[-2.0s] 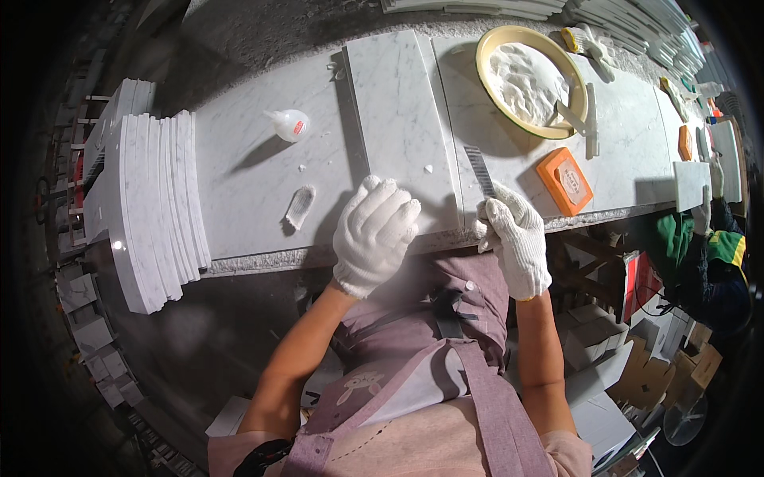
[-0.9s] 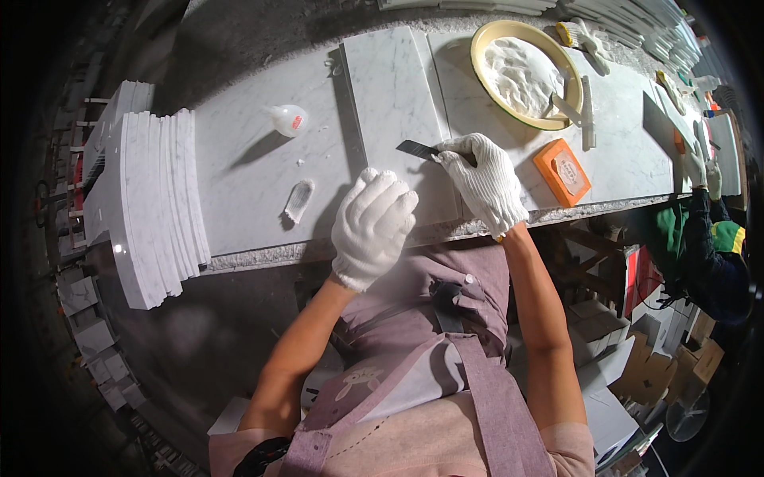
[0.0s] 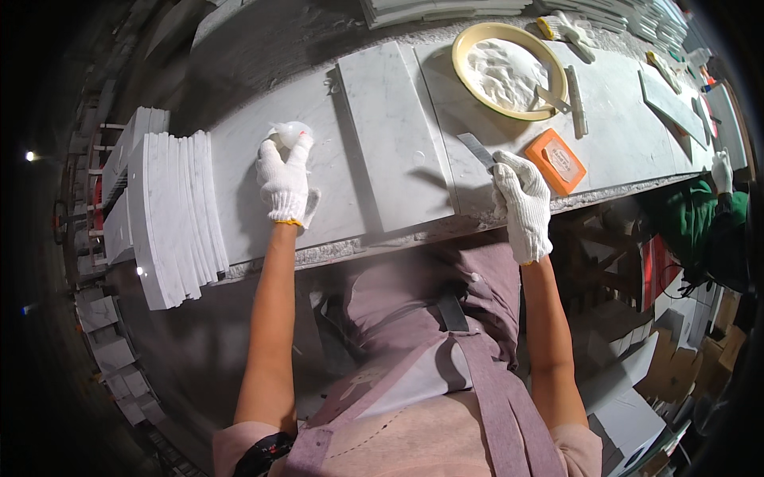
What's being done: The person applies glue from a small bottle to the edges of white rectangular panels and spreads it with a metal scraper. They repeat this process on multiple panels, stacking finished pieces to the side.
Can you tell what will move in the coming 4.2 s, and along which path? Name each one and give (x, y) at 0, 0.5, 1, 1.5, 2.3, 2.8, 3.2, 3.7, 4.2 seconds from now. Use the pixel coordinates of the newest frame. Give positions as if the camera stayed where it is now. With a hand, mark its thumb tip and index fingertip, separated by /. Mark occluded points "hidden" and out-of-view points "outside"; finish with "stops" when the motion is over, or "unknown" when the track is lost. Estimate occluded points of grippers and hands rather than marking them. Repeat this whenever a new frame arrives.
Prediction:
small translucent glue bottle with red label: (295, 136) (362, 158) (381, 160) (386, 158) (380, 159) (294, 136) stops
flat metal scraper blade: (477, 150) (475, 153) (474, 154) (473, 154) (477, 153) (497, 171) (537, 169) (448, 242) (454, 259)
left hand: (305, 137)/(281, 138) (355, 167)/(356, 138) (365, 167)/(377, 139) (367, 165)/(381, 139) (363, 164)/(374, 137) (303, 137)/(283, 133) (294, 153)/(269, 142) (383, 164)/(391, 142) (398, 168)/(419, 154)
right hand: (500, 165)/(496, 157) (496, 169)/(494, 157) (495, 169)/(493, 161) (496, 169)/(492, 161) (499, 170)/(496, 159) (503, 191)/(491, 182) (528, 190)/(521, 181) (450, 236)/(464, 216) (448, 243)/(460, 225)

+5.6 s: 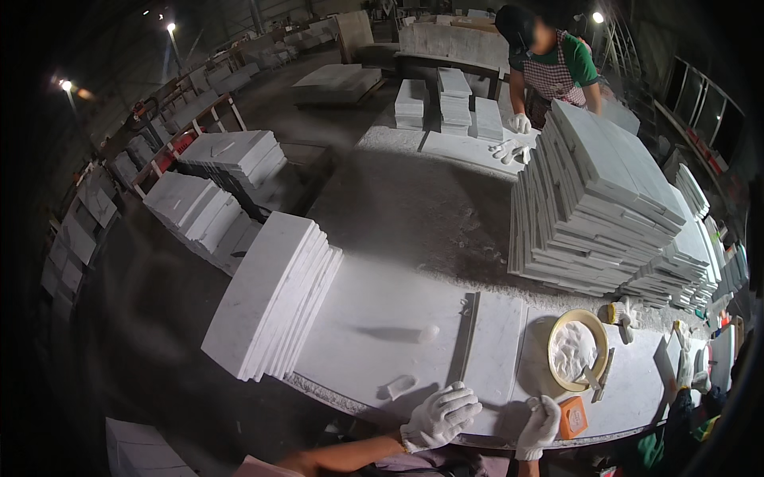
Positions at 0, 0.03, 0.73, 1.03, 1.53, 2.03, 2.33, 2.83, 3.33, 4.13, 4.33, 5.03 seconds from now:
flat metal scraper blade: hidden hidden (533, 395) hidden hidden hidden (537, 400) (549, 400) (518, 461) (532, 448) (540, 432) (522, 434)
left hand: (468, 415)/(479, 406) (468, 414)/(479, 404) (464, 426)/(473, 416) (464, 427)/(472, 417) (465, 427)/(473, 418) (456, 423)/(467, 414) (461, 420)/(472, 411) (476, 407)/(486, 387) (493, 379)/(505, 358) (480, 400)/(489, 376) (501, 431)/(511, 418) (523, 442)/(519, 441)
right hand: (539, 407)/(541, 401) (543, 405)/(545, 400) (540, 406)/(544, 399) (536, 404)/(543, 398) (533, 405)/(543, 397) (529, 401)/(538, 394) (543, 403)/(548, 395) (544, 409)/(553, 402) (512, 474)/(512, 468) (526, 458)/(518, 454) (536, 450)/(530, 441) (509, 464)/(528, 442)

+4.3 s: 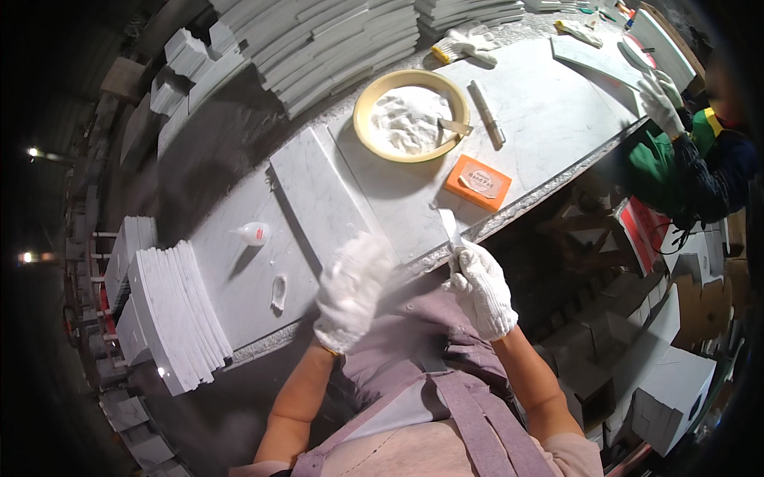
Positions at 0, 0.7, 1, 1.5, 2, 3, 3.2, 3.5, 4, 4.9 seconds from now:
flat metal scraper blade: (450, 228) (416, 248) (424, 259) (412, 268) (424, 266) (439, 250) (438, 250) (451, 243) (458, 243) (469, 243)
left hand: (377, 264)/(377, 243) (430, 255)/(431, 255) (422, 272)/(416, 274) (411, 279)/(402, 282) (425, 278)/(414, 282) (429, 289)/(429, 266) (432, 292)/(430, 270) (434, 293)/(433, 272) (440, 298)/(440, 276) (357, 263)/(330, 231)
right hand: (462, 252)/(452, 244) (441, 289)/(438, 250) (447, 284)/(440, 255) (438, 289)/(427, 279) (444, 284)/(437, 274) (452, 276)/(445, 266) (451, 275)/(445, 266) (461, 271)/(452, 259) (504, 230)/(491, 221) (467, 269)/(460, 267)

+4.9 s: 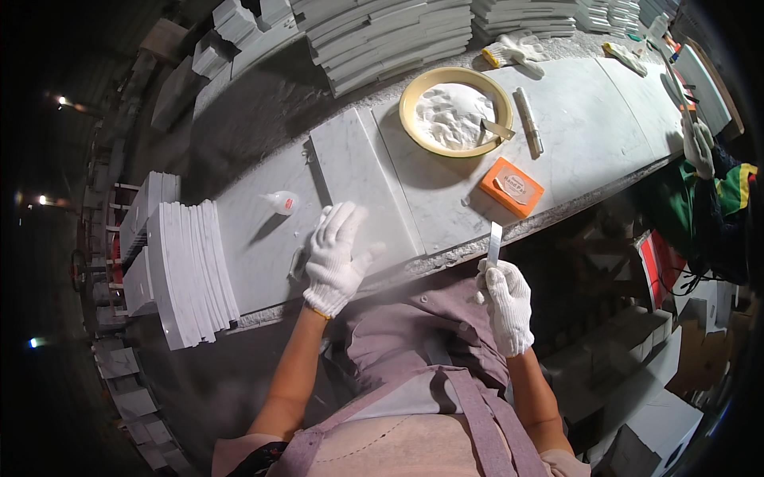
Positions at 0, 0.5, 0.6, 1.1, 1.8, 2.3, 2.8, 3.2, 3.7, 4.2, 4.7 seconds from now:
flat metal scraper blade: (494, 244) (494, 249) (496, 248) (497, 229) (474, 205) (386, 195) (375, 197) (373, 197) (376, 228) (371, 195) (464, 277)
left hand: (382, 247)/(360, 210) (385, 209)/(372, 173) (395, 236)/(386, 193) (387, 196)/(365, 156) (369, 185)/(358, 151) (396, 271)/(387, 249) (388, 269)/(389, 249) (390, 270)/(389, 253) (387, 258)/(385, 253) (391, 271)/(386, 262) (381, 266)/(373, 248)
right hand: (488, 269)/(481, 267) (488, 272)/(481, 271) (489, 271)/(481, 269) (494, 258)/(490, 243) (481, 236)/(485, 205) (417, 208)/(403, 189) (410, 206)/(393, 192) (402, 208)/(384, 192) (415, 229)/(389, 219) (407, 197)/(379, 188) (478, 289)/(476, 266)

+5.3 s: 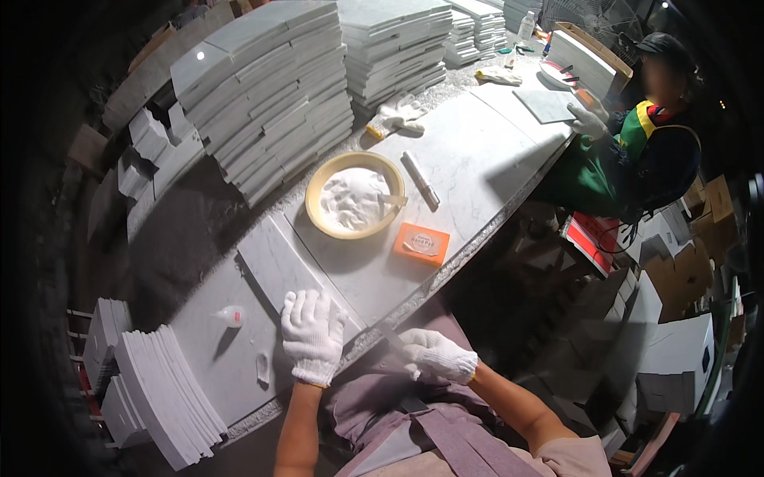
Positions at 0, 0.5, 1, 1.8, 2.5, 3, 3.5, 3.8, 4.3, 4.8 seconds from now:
flat metal scraper blade: (392, 337) (384, 343) (379, 346) (386, 331) (399, 288) (408, 257) (388, 291) (388, 264) (358, 220) (352, 215)
left hand: (341, 318)/(322, 295) (344, 322)/(323, 302) (339, 327)/(322, 307) (347, 332)/(329, 313) (342, 320)/(323, 302) (356, 337)/(344, 326) (375, 346)/(362, 322) (353, 364)/(343, 349) (336, 350)/(326, 341) (338, 351)/(330, 341)
right hand: (403, 352)/(394, 350) (396, 354)/(389, 354) (395, 357)/(386, 353) (399, 342)/(388, 341) (392, 285)/(383, 286) (410, 274)/(403, 272) (403, 306)/(400, 286) (404, 280)/(403, 260) (371, 223)/(372, 215) (367, 216)/(364, 210)

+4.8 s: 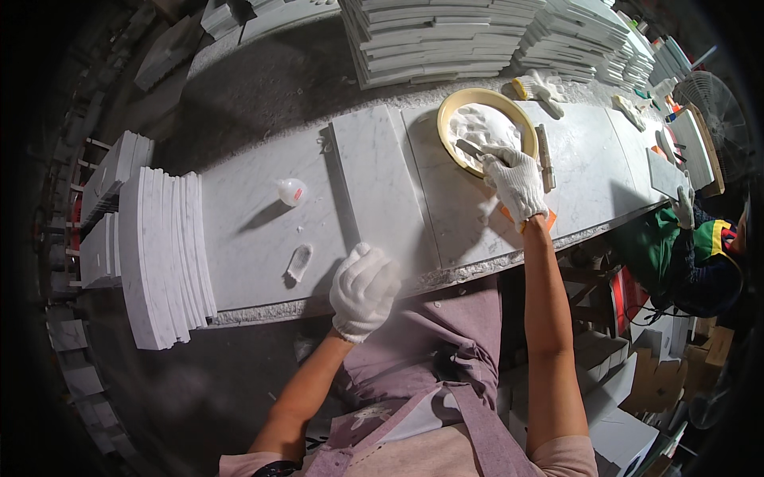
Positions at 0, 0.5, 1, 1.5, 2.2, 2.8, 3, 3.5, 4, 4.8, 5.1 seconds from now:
small translucent glue bottle with red label: (291, 192) (291, 192) (291, 192) (291, 192) (291, 192) (291, 192) (291, 192) (289, 191) (349, 218) (370, 220) (373, 220)
flat metal scraper blade: (472, 150) (467, 187) (431, 229) (456, 223) (411, 216) (395, 210) (405, 196) (489, 281) (484, 277) (487, 274) (489, 273)
left hand: (396, 279)/(396, 266) (396, 277)/(394, 262) (398, 277)/(394, 262) (398, 275)/(395, 262) (396, 277)/(396, 262) (399, 276)/(395, 261) (392, 275)/(387, 260) (300, 194)/(272, 191) (345, 223)/(342, 196) (350, 228)/(366, 201) (355, 224)/(367, 204)
right hand: (488, 160)/(485, 153) (489, 200)/(485, 190) (448, 246)/(448, 228) (467, 245)/(465, 231) (437, 221)/(430, 211) (417, 204)/(420, 205) (434, 196)/(433, 193) (499, 286)/(488, 282) (498, 281)/(486, 277) (501, 280)/(492, 276) (504, 278)/(494, 275)

